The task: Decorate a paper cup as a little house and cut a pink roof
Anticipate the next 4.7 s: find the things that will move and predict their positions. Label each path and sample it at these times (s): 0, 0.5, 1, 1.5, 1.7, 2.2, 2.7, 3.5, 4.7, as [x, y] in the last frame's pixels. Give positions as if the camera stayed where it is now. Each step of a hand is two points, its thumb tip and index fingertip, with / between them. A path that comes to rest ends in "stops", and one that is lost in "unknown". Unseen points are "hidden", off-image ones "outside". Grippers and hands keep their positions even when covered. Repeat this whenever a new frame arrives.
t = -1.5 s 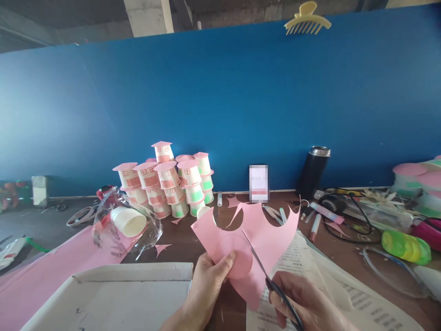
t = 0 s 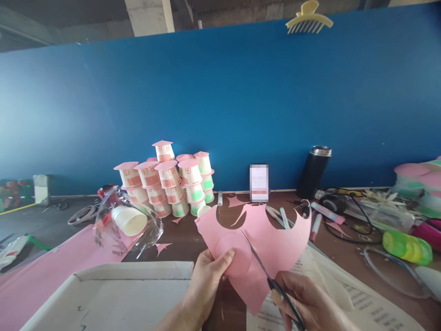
pink paper sheet with cutouts: [258, 248] [259, 248] [259, 249] [252, 254] [253, 254] [252, 254] [254, 256] [256, 258] [256, 260]

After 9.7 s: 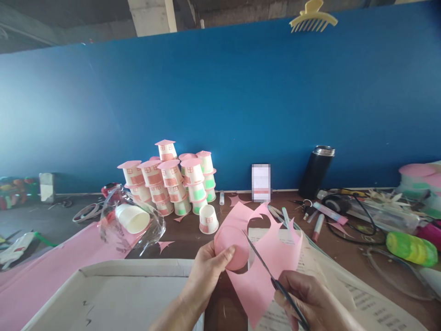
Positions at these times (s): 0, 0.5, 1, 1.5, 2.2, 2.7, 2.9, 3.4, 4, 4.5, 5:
pink paper sheet with cutouts: [260, 263] [261, 263] [262, 264] [263, 264] [264, 264] [264, 264] [268, 264] stops
pink paper circle: [232, 248] [230, 248] [235, 253] [234, 252] [231, 250] [233, 251] [235, 254] stops
left hand: [236, 245]/[242, 245] [229, 242]/[234, 247] [236, 246]/[242, 248] [236, 245]/[242, 245] [232, 243]/[238, 249] [234, 244]/[238, 252] [237, 247]/[238, 255] [236, 246]/[239, 254] [236, 246]/[239, 254] [237, 248]/[240, 258] [237, 249]/[241, 258]

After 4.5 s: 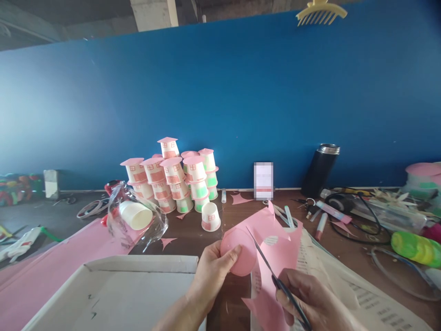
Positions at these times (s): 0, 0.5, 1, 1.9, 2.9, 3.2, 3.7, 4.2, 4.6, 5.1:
left hand: [240, 246]/[242, 256] [240, 246]/[244, 256] [241, 246]/[244, 255] [240, 243]/[243, 253] [237, 242]/[240, 252] [236, 242]/[240, 251] [235, 241]/[238, 249] [235, 241]/[238, 249] [237, 244]/[241, 244] [241, 244]/[243, 248]

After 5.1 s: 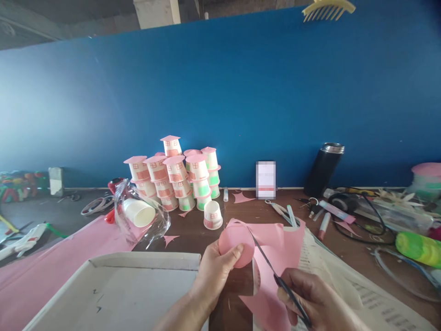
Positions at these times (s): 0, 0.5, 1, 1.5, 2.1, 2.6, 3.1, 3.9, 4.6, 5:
left hand: [244, 242]/[245, 246] [244, 245]/[246, 250] [241, 242]/[240, 254] [239, 241]/[241, 249] [247, 245]/[248, 250] [244, 245]/[244, 253] [239, 242]/[240, 252] [243, 247]/[243, 254] [240, 241]/[241, 247] [243, 245]/[239, 251]
right hand: [269, 285]/[290, 308] [271, 282]/[292, 306] [272, 285]/[295, 308] [270, 284]/[292, 307] [271, 281]/[292, 308] [273, 282]/[293, 310] [273, 282]/[292, 309] [273, 280]/[293, 307] [273, 276]/[291, 302] [275, 274]/[293, 299]

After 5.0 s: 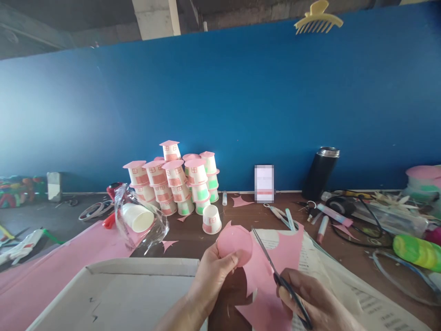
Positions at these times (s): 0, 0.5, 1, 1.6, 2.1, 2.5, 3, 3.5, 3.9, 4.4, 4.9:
right hand: [273, 279]/[292, 305] [271, 282]/[290, 303] [270, 284]/[292, 304] [269, 287]/[289, 307] [269, 285]/[289, 307] stops

